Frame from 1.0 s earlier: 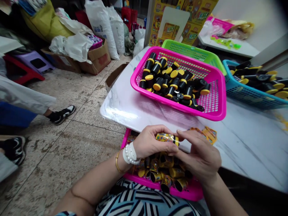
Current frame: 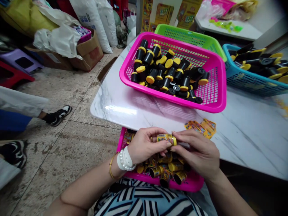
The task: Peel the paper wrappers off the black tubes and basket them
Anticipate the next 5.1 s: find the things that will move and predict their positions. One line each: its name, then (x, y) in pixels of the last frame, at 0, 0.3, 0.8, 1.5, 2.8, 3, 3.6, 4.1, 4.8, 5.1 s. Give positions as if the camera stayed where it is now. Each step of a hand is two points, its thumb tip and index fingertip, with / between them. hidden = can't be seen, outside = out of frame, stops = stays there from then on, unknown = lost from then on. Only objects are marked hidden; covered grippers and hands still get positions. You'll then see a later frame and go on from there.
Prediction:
black tube with yellow cap: (168, 140) (170, 141) (170, 145) (171, 144) (165, 149) (166, 150) (163, 153) (165, 157) (159, 154) (160, 161)
yellow printed wrapper: (165, 139) (168, 140) (168, 145) (169, 144) (162, 149) (163, 149) (159, 151) (163, 158) (158, 155) (158, 160)
left hand: (173, 143)/(171, 137) (174, 147)/(176, 139) (173, 156)/(174, 135) (169, 146)/(166, 138) (167, 156)/(170, 144) (167, 155)/(170, 145) (165, 158)/(163, 149) (166, 168)/(169, 155) (165, 171)/(163, 150) (161, 170)/(161, 157)
right hand: (174, 146)/(174, 137) (174, 148)/(176, 138) (173, 153)/(176, 143) (172, 150)/(175, 142) (172, 157)/(171, 146) (172, 156)/(172, 144) (169, 159)/(169, 149) (166, 159)/(165, 151) (164, 160)/(163, 151) (164, 166)/(164, 154)

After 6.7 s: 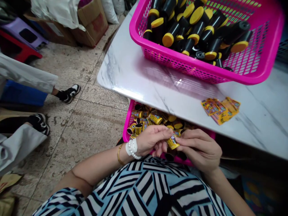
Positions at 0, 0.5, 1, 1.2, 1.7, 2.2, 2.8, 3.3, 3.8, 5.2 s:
yellow printed wrapper: hidden hidden hidden (204, 109) (192, 102) (190, 99) (168, 91) (167, 86) (172, 90) (182, 96)
black tube with yellow cap: hidden hidden hidden hidden hidden hidden hidden (238, 35) (192, 96) (195, 99)
left hand: (176, 130)/(170, 139) (173, 126)/(165, 139) (179, 131)/(172, 124) (188, 121)/(182, 118) (188, 94)/(183, 95) (190, 106)/(187, 102) (167, 84)/(162, 94) (169, 82)/(166, 88) (173, 86)/(169, 91) (176, 88)/(175, 96)
right hand: (176, 147)/(176, 141) (174, 144)/(170, 145) (206, 109)/(204, 107) (199, 116)/(201, 108) (197, 99)/(192, 112) (190, 102)/(185, 113) (235, 28)/(239, 28) (237, 40)/(247, 19) (188, 102)/(189, 92) (189, 108)/(208, 99)

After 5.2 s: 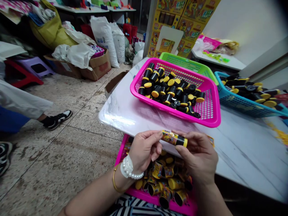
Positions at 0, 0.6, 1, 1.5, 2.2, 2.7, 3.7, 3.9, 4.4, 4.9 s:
yellow printed wrapper: (169, 137) (158, 161) (159, 162) (166, 171) (165, 176) (162, 168) hidden hidden hidden hidden
black tube with yellow cap: (179, 140) (161, 163) (161, 163) (168, 173) (166, 178) (162, 170) hidden hidden hidden hidden
yellow printed wrapper: hidden hidden hidden hidden hidden hidden (179, 138) (178, 141) (178, 129) (181, 139)
yellow printed wrapper: hidden hidden hidden hidden hidden hidden hidden (176, 150) (172, 141) (167, 132)
left hand: (164, 132)/(164, 136) (170, 166)/(167, 160) (165, 166)/(165, 160) (168, 165)/(165, 168) (170, 163)/(166, 180) (164, 175)/(164, 160) (184, 140)/(181, 143) (180, 141)/(171, 150) (178, 129)/(174, 139) (176, 138)/(175, 142)
right hand: (176, 147)/(187, 141) (167, 170)/(166, 162) (165, 171)/(166, 163) (171, 177)/(171, 171) (169, 185)/(167, 182) (166, 190)/(162, 181) (190, 149)/(190, 145) (182, 143)/(178, 139) (178, 130)/(174, 129) (187, 135)/(183, 139)

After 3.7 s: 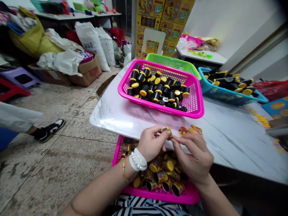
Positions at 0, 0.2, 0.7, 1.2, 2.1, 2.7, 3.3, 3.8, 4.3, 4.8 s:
yellow printed wrapper: (167, 132) (167, 135) (166, 124) (168, 132) (162, 113) (155, 118) (157, 122) (169, 105) (187, 83) (183, 82)
black tube with yellow cap: hidden hidden hidden hidden hidden (174, 105) (170, 124) (180, 108) (197, 83) (194, 84)
yellow printed wrapper: hidden (167, 143) (163, 135) (158, 128) stops
left hand: (171, 133)/(169, 136) (167, 134)/(161, 144) (166, 123)/(163, 133) (161, 131)/(162, 135) (163, 112)/(162, 116) (156, 117)/(155, 118) (157, 120)/(152, 122) (166, 101)/(163, 104) (204, 78)/(194, 81) (197, 85)/(189, 89)
right hand: (177, 140)/(177, 137) (170, 136)/(167, 133) (166, 124)/(163, 125) (174, 128)/(172, 133) (171, 107)/(168, 112) (173, 109)/(169, 100) (171, 127)/(163, 115) (177, 112)/(175, 105) (199, 87)/(203, 79) (198, 91)/(204, 78)

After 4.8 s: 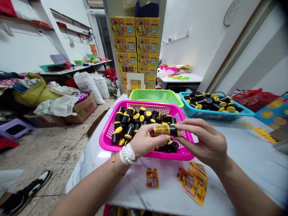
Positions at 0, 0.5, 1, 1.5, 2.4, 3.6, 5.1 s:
yellow printed wrapper: (162, 130) (164, 135) (164, 136) (167, 136) hidden hidden hidden
black tube with yellow cap: (172, 131) (168, 135) (167, 137) (170, 136) hidden hidden hidden
yellow printed wrapper: (152, 178) (152, 178) (152, 178) (152, 178) (154, 175) (158, 208) (161, 212)
left hand: (174, 135)/(170, 134) (173, 139)/(172, 128) (174, 139)/(173, 133) (174, 138)/(173, 135) (152, 178)/(151, 173) (152, 202)/(150, 196) (139, 213)/outside
right hand: (179, 136)/(177, 128) (173, 141)/(173, 130) (172, 144)/(176, 137) (175, 140)/(174, 134) outside (167, 198)/(166, 179) (162, 208)/outside

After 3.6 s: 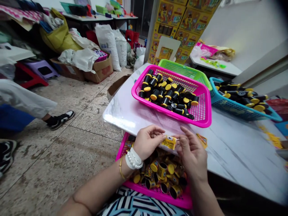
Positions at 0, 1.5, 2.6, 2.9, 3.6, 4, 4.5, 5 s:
yellow printed wrapper: (169, 142) (169, 145) (163, 146) (159, 143) (153, 127) (148, 120) (155, 122) (155, 126)
black tube with yellow cap: hidden hidden hidden hidden hidden (174, 99) (166, 126) (166, 130)
left hand: (167, 137)/(165, 135) (158, 139)/(155, 144) (155, 146)/(155, 149) (156, 147)/(155, 147) (153, 123)/(152, 126) (149, 117)/(147, 119) (154, 120)/(151, 123) (154, 121)/(153, 125)
right hand: (179, 137)/(178, 131) (172, 142)/(169, 149) (167, 145)/(166, 151) (163, 146)/(162, 151) (167, 90)/(173, 96) (170, 104)/(169, 93) (165, 130)/(163, 115) (165, 132)/(158, 117)

